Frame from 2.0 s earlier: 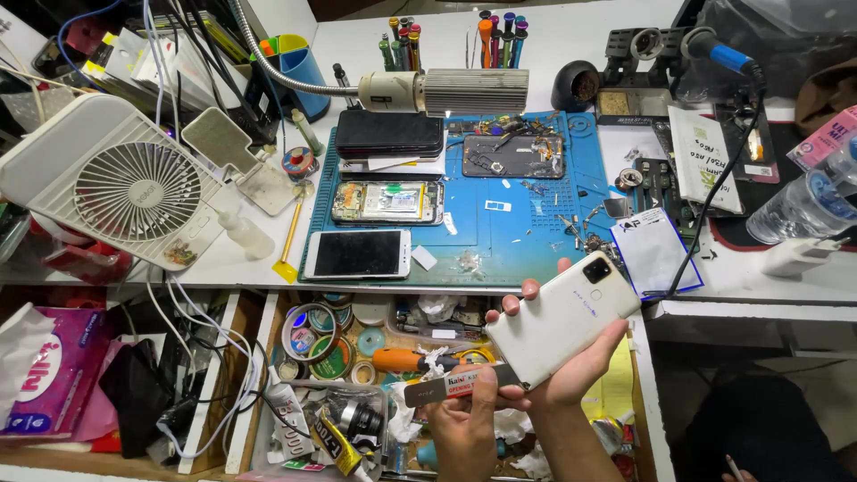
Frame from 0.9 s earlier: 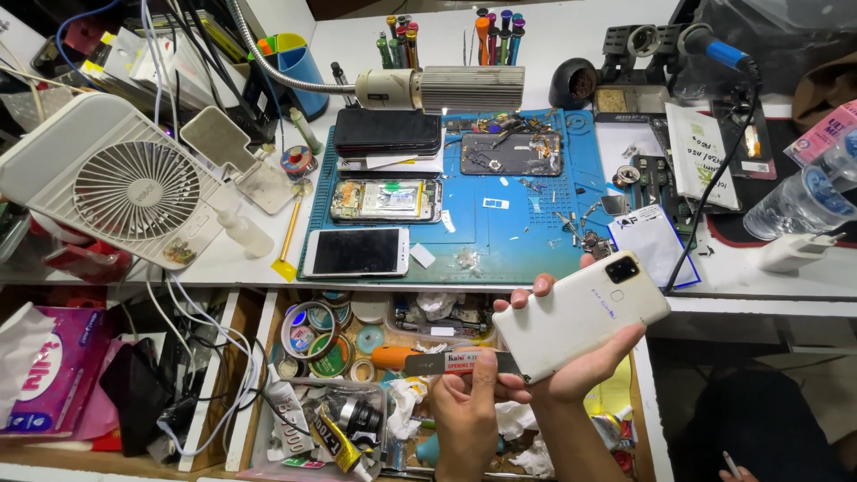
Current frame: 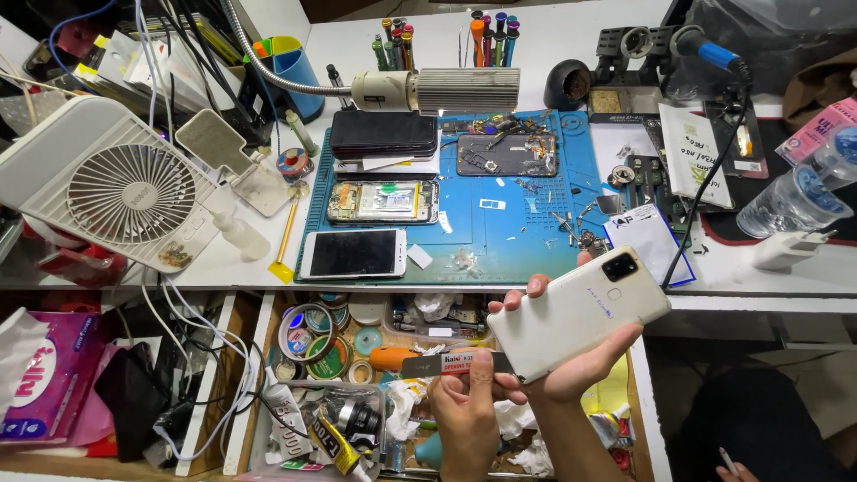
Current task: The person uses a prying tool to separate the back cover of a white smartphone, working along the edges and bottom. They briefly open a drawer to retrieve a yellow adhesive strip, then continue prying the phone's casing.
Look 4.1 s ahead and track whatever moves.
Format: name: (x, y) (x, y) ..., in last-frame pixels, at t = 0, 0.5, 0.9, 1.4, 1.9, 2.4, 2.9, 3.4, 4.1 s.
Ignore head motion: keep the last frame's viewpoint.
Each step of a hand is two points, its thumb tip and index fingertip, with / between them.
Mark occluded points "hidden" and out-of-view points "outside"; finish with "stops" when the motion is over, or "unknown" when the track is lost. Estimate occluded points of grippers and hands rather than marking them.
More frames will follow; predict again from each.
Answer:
white smartphone: (578, 313) (582, 314) (566, 307) (557, 310) (549, 307) (550, 309) (554, 309) (557, 308) (597, 313)
metal prying tool with red label: (455, 364) (459, 361) (463, 347) hidden hidden hidden hidden (459, 351) (488, 332)
left hand: (484, 350)/(510, 388) (488, 346)/(517, 387) (497, 344)/(508, 386) (516, 392)/(511, 342) (502, 366)/(502, 354) (496, 369)/(504, 351) (505, 369)/(503, 369) (485, 293)/(486, 283) (516, 256)/(506, 262)
right hand: (639, 327)/(580, 259) (641, 328)/(582, 260) (630, 305)/(563, 257) (608, 295)/(537, 276) (589, 301)/(509, 294) (590, 301)/(504, 298) (591, 304)/(510, 298) (603, 301)/(545, 273) (639, 313)/(592, 277)

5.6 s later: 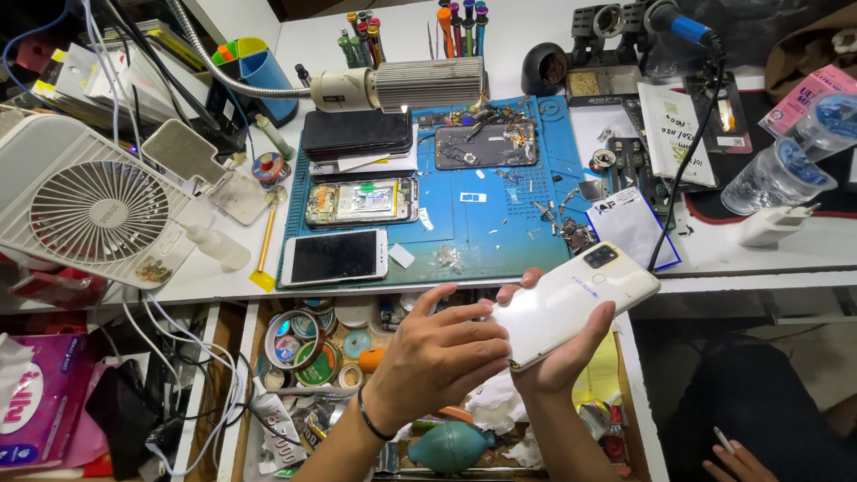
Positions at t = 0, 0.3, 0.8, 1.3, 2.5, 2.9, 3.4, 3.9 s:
white smartphone: (573, 304) (567, 303) (566, 301) (565, 296) (545, 283) (551, 283) stops
left hand: (507, 359)/(505, 356) (500, 346)/(493, 358) (510, 360)/(493, 370) (502, 348)/(531, 311) (469, 331)/(514, 276) (475, 332)/(519, 276) (418, 320)/(413, 316) (474, 337)/(435, 319)
right hand: (609, 305)/(564, 266) (603, 301)/(545, 272) (597, 304)/(534, 283) (590, 304)/(523, 290) (505, 329)/(506, 278) (507, 318)/(535, 257) (515, 310)/(536, 268) (522, 306)/(550, 256)

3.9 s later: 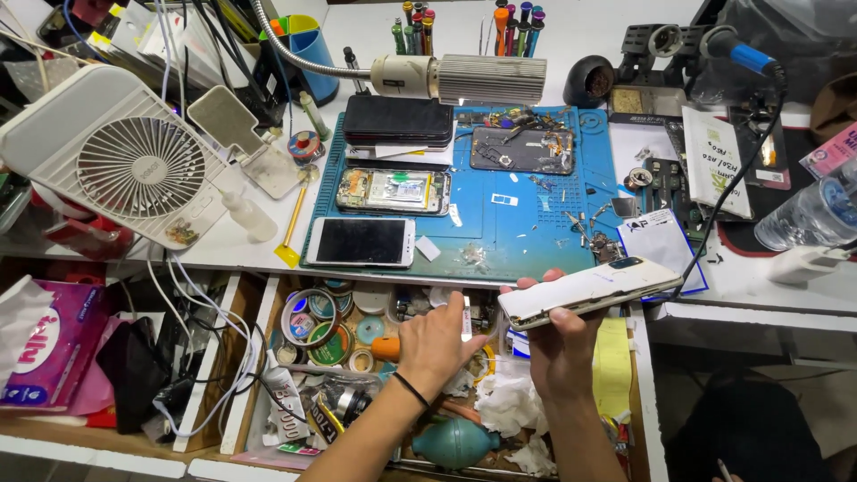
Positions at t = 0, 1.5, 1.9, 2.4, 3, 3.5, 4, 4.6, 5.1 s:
metal prying tool with red label: (466, 319) (442, 365) (496, 369) (469, 374) (474, 364) (475, 343) (471, 337) (428, 338) (416, 337)
left hand: (490, 338)/(454, 315) (480, 349)/(481, 338) (501, 378)/(518, 365) (491, 361)/(499, 354) (479, 374)/(497, 347) (479, 347)/(465, 360) (455, 351)/(460, 363) (413, 354)/(421, 335) (417, 434)/(420, 310)
right hand: (554, 312)/(584, 266) (543, 313)/(588, 269) (543, 318)/(577, 283) (541, 319)/(540, 284) (537, 318)/(560, 284) (527, 322)/(561, 285) (534, 314)/(555, 273) (561, 321)/(548, 274) (556, 310)/(600, 264)

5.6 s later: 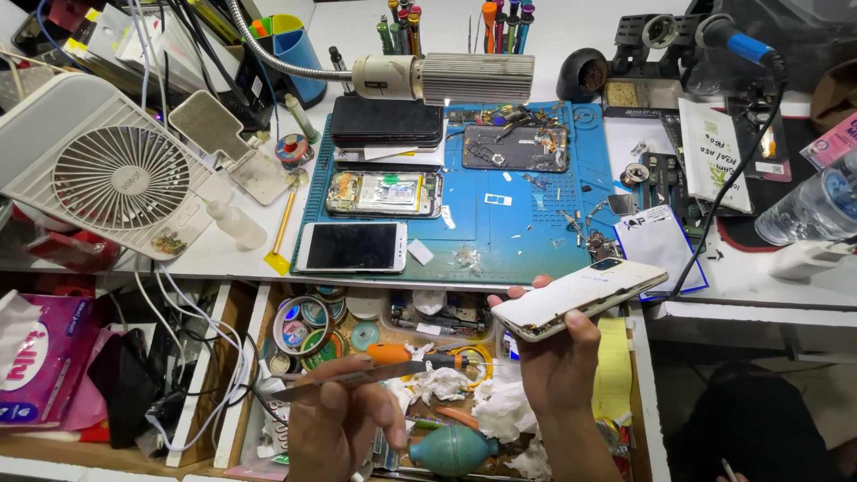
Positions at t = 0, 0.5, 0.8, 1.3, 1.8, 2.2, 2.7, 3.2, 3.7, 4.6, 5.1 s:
white smartphone: (577, 297) (591, 301) (596, 301) (590, 305) (585, 305) (585, 304) (576, 305) (573, 301) (572, 298) (558, 301) (553, 300)
metal prying tool with red label: (351, 379) (422, 380) (477, 358) (481, 360) (485, 373) (469, 367) (499, 383) (479, 378) (446, 364) (432, 381) (426, 384)
left hand: (332, 389)/(366, 357) (440, 377)/(450, 351) (463, 388)/(478, 368) (463, 393)/(480, 376) (474, 405)/(492, 391) (470, 394)/(488, 370) (471, 408)/(493, 390) (453, 405)/(470, 386) (438, 383)/(452, 356) (418, 386)/(430, 370) (404, 390)/(424, 390)
right hand: (570, 314)/(556, 280) (568, 318)/(596, 279) (564, 318)/(607, 279) (565, 324)/(588, 276) (564, 334)/(582, 272) (557, 328)/(574, 275) (550, 327)/(535, 292) (547, 323)/(557, 282) (548, 311)/(575, 282) (527, 325)/(524, 286) (525, 319)/(535, 283)

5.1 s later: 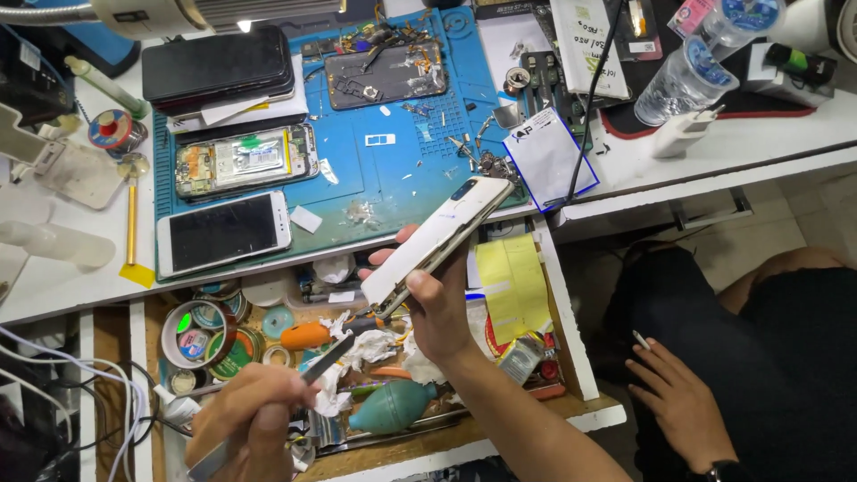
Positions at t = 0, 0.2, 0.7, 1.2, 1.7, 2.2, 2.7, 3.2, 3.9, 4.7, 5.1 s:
white smartphone: (437, 245) (430, 247) (459, 238) (464, 241) (474, 244) (473, 245) (467, 245) (449, 244) (463, 244) stops
metal prying tool with red label: (301, 382) (320, 420) (304, 406) (297, 394) (303, 374) (318, 359) (328, 352) (320, 362) (335, 361) (315, 370) (323, 360)
left hand: (272, 399)/(302, 389) (255, 436)/(299, 460) (282, 394)/(332, 374) (320, 395)/(324, 371) (294, 387)/(333, 346) (318, 366)/(351, 335) (331, 356)/(358, 331) (311, 375)/(348, 338) (340, 370)/(363, 339) (320, 368)/(346, 349) (319, 361)/(349, 338)
right hand: (409, 275)/(418, 230) (402, 276)/(414, 230) (446, 263)/(433, 222) (438, 274)/(442, 224) (426, 286)/(480, 217) (425, 285)/(471, 224) (435, 282)/(457, 217) (457, 261)/(434, 220) (444, 272)/(452, 221) (440, 280)/(463, 214) (437, 280)/(452, 223)

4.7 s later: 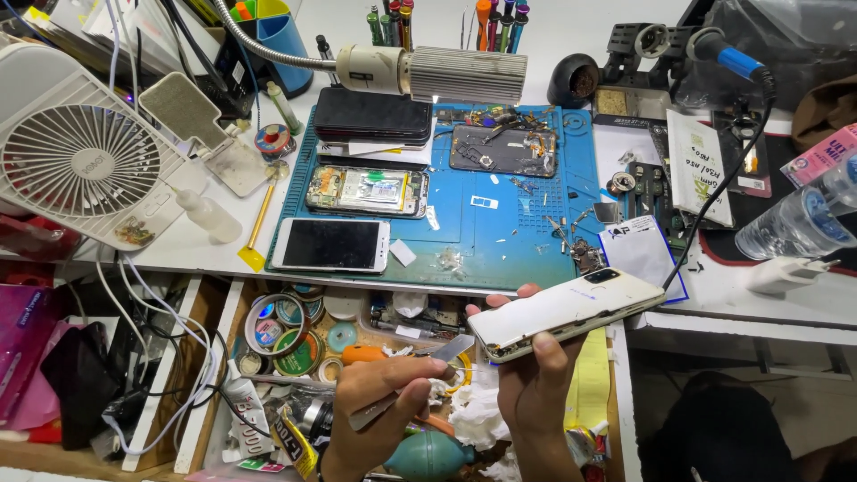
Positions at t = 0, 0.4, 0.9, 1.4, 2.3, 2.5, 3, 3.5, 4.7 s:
white smartphone: (565, 312) (564, 312) (558, 311) (553, 312) (564, 294) (561, 295) (586, 293) (770, 360) outside
metal prying tool with red label: (415, 380) (420, 375) (433, 371) (427, 393) (320, 332) (169, 386) (370, 430) outside (497, 346)
yellow adhesive sheet: (589, 379) (589, 379) (589, 379) (589, 379) (589, 379) (589, 379) (589, 379) (589, 379) (523, 349)
left hand: (422, 380)/(443, 370) (419, 373)/(443, 362) (439, 377)/(454, 361) (451, 391)/(458, 366) (340, 330)/(358, 316) (162, 362)/(231, 357) (388, 432)/(382, 438) outside (487, 333)/(495, 328)
right hand: (539, 335)/(566, 283) (535, 334)/(554, 288) (536, 330)/(557, 285) (548, 336)/(524, 293) (578, 327)/(565, 251) (584, 326)/(557, 252) (614, 334)/(580, 245) (827, 410)/(810, 273) outside

